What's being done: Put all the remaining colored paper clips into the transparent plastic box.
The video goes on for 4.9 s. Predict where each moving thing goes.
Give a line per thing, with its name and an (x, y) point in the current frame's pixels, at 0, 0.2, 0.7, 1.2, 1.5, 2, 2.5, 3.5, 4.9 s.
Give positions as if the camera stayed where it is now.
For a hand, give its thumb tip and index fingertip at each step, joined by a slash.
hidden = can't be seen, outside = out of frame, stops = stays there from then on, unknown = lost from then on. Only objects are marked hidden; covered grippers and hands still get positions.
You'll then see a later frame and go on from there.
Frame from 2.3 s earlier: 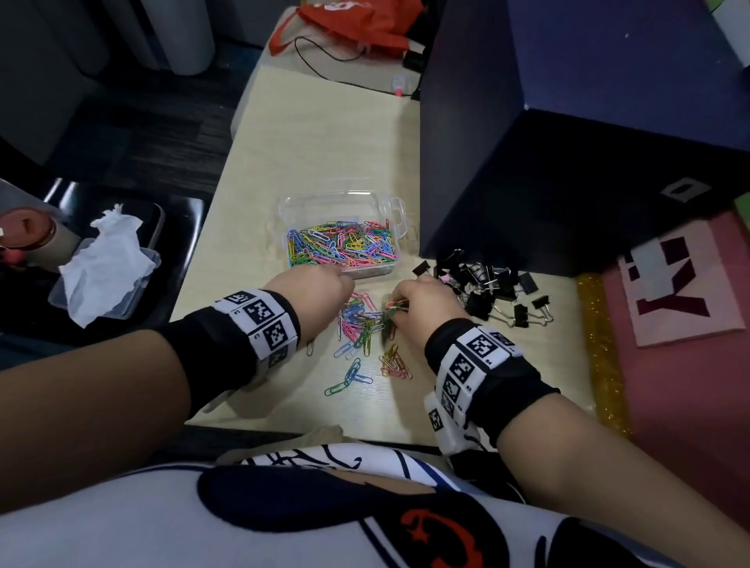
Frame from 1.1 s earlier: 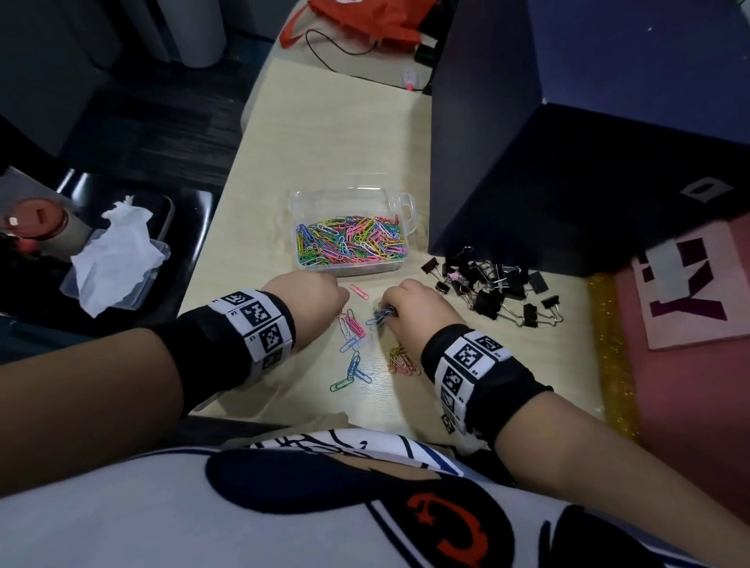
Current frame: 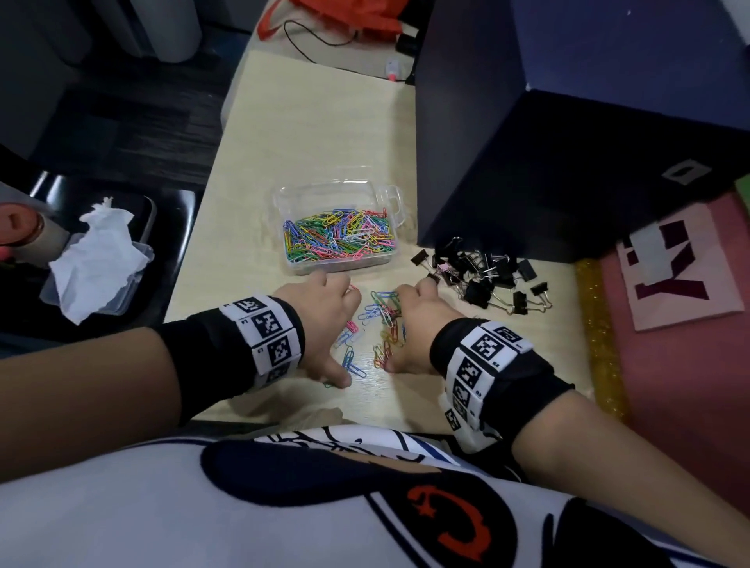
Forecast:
bunch of colored paper clips: (376, 323) (372, 319) (360, 308) (358, 229) hidden hidden hidden hidden hidden
left hand: (349, 385)/(346, 303) (344, 357)/(345, 303) (316, 301)/(326, 299) (336, 223)/(333, 213) (304, 336)/(295, 308) (294, 310)/(302, 310) (302, 318)/(314, 302) (317, 287)/(319, 291) (318, 301)/(316, 297)
right hand: (383, 369)/(400, 302) (376, 343)/(389, 296) (386, 304)/(379, 298) (378, 247)/(382, 226) (344, 342)/(340, 287) (378, 295)/(363, 292) (399, 315)/(401, 285) (378, 288)/(367, 292) (383, 295)/(372, 292)

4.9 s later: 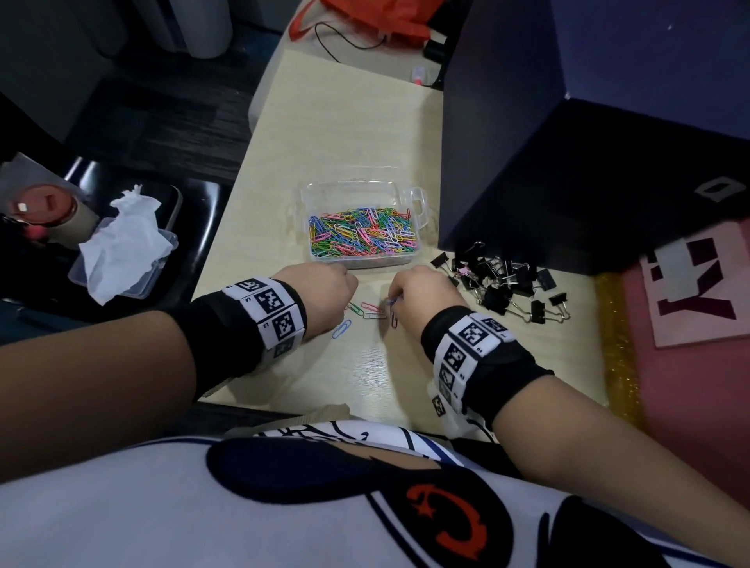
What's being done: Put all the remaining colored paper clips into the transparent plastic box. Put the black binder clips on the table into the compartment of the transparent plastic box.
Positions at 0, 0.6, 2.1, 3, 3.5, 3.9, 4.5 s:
transparent plastic box: (362, 223) (362, 223) (362, 223) (362, 223) (358, 226) (358, 231) (355, 241)
left hand: (339, 296)/(337, 293) (343, 324)/(347, 295) (325, 315)/(320, 308) (326, 220)/(328, 215) (338, 266)/(333, 266) (328, 237)/(331, 221) (307, 225)/(322, 214)
right hand: (402, 294)/(391, 291) (397, 317)/(393, 294) (380, 305)/(374, 300) (405, 225)/(399, 214) (375, 281)/(353, 249) (378, 266)/(371, 240) (375, 257)/(367, 227)

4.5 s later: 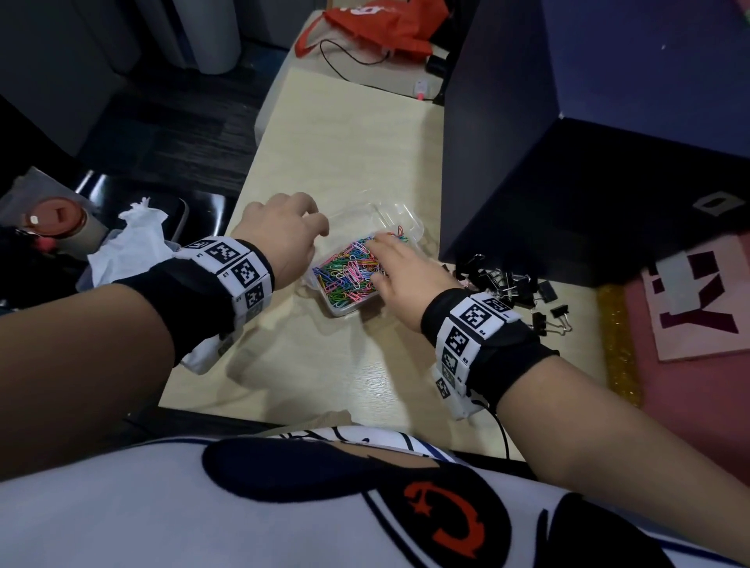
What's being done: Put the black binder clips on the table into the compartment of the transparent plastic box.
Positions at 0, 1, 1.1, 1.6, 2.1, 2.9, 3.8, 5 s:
transparent plastic box: (356, 254) (364, 240) (363, 243) (365, 244) (364, 227) stops
bunch of black binder clips: (504, 287) (479, 300) (464, 309) (458, 310) (472, 320) (435, 308) (422, 304) (412, 303)
left hand: (309, 238)/(324, 228) (351, 295)/(332, 292) (347, 303)/(338, 287) (357, 295)/(351, 293) (425, 328)/(442, 301) (382, 313)/(395, 313) (344, 258)/(346, 264) (358, 313)/(358, 307)
right hand: (375, 270)/(368, 239) (430, 316)/(441, 293) (447, 305)/(464, 290) (440, 301)/(439, 288) (475, 316)/(503, 282) (448, 314)/(450, 305) (427, 326)/(470, 283) (422, 249)/(430, 223)

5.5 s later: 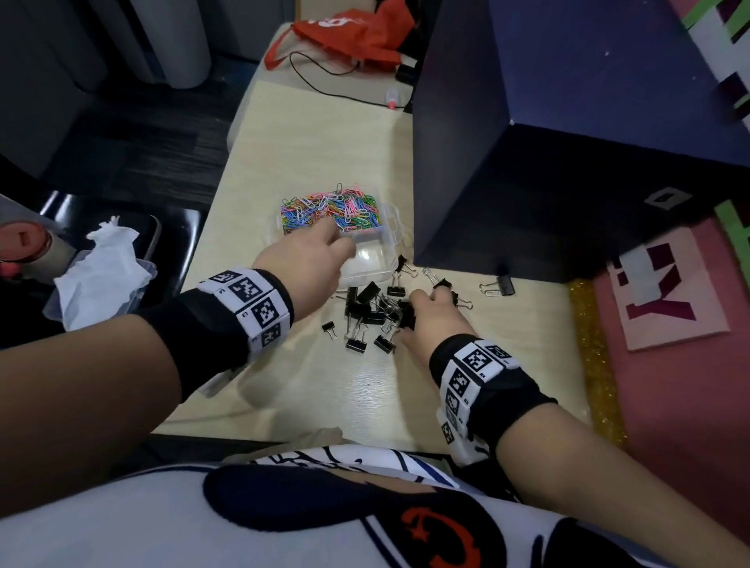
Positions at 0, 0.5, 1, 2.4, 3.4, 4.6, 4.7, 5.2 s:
bunch of black binder clips: (381, 313) (373, 314) (374, 312) (380, 312) (376, 321) (382, 324) (381, 323) (359, 313)
black binder clip: hidden hidden hidden hidden hidden (401, 316) (404, 317) (416, 331)
left hand: (337, 267)/(347, 250) (321, 328)/(325, 326) (345, 296)/(357, 280) (323, 329)/(358, 290) (335, 319)/(357, 296) (354, 347)/(371, 329) (353, 350)/(368, 334) (352, 309)/(357, 295)
right hand: (406, 329)/(412, 308) (407, 292)/(419, 289) (392, 333)/(405, 275) (404, 319)/(389, 298) (396, 335)/(386, 299) (397, 320)/(399, 302) (398, 320)/(404, 304) (412, 302)/(410, 302)

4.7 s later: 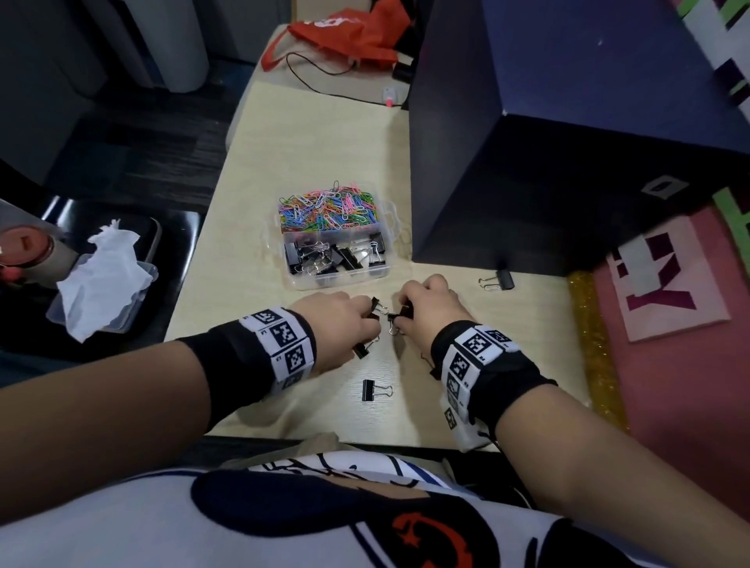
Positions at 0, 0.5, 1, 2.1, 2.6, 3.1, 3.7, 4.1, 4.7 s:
transparent plastic box: (333, 237) (333, 237) (333, 237) (333, 237) (333, 237) (333, 237) (333, 237) (336, 237) (350, 274)
bunch of black binder clips: (381, 320) (358, 310) (365, 313) (347, 253) (334, 254) (334, 254) hidden hidden hidden
black binder clip: (373, 390) (373, 390) (373, 390) (373, 390) (373, 390) (362, 360) hidden hidden hidden
black binder clip: (503, 280) (503, 280) (503, 280) (503, 280) (503, 280) (503, 280) (503, 280) (505, 276) (443, 306)
small black binder clip: hidden (371, 305) (371, 305) (371, 305) (371, 305) (399, 312) hidden hidden hidden
black binder clip: (403, 313) (415, 326) (417, 325) (392, 319) hidden hidden hidden hidden hidden
left hand: (352, 346)/(368, 330) (350, 305)/(355, 291) (357, 319)/(364, 298) (337, 251)/(341, 237) (360, 369)/(378, 363) (356, 367)/(361, 354) (338, 258)/(338, 243) (347, 283)/(342, 279) (314, 225)/(308, 215)
right hand: (397, 316)/(403, 300) (411, 298)/(408, 298) (445, 353)/(453, 335) (405, 320)/(408, 305) (384, 296)/(370, 279) (410, 315)/(395, 305) (380, 236)/(386, 219) (468, 298)/(491, 277) (447, 306)/(438, 304)

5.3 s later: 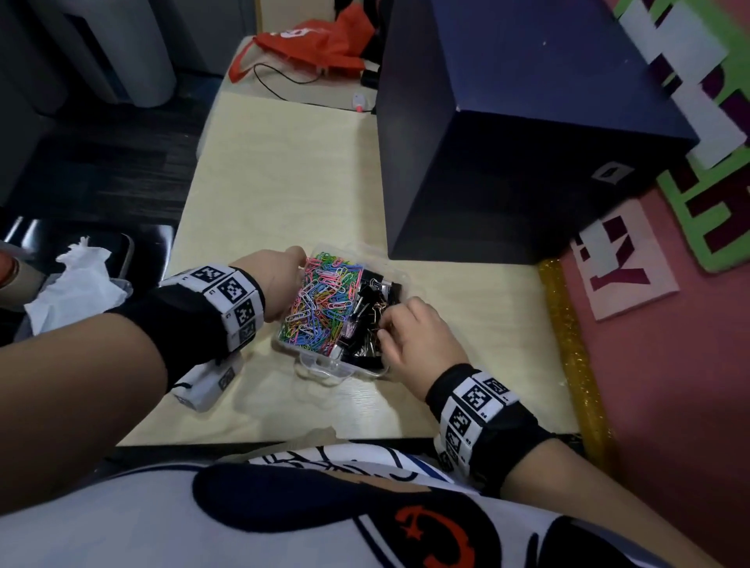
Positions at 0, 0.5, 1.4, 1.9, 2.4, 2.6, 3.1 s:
transparent plastic box: (339, 315) (360, 326) (311, 326) (330, 323) (370, 326) stops
left hand: (299, 267)/(298, 261) (315, 292)/(304, 294) (247, 302)/(243, 303) (262, 307)/(260, 310) (308, 306)/(301, 308) (315, 304)/(308, 306) (321, 303)/(310, 307)
right hand: (381, 333)/(383, 328) (432, 330)/(427, 328) (447, 329)/(435, 320) (449, 356)/(453, 353) (468, 342)/(471, 343) (406, 325)/(405, 324) (450, 329)/(455, 334)

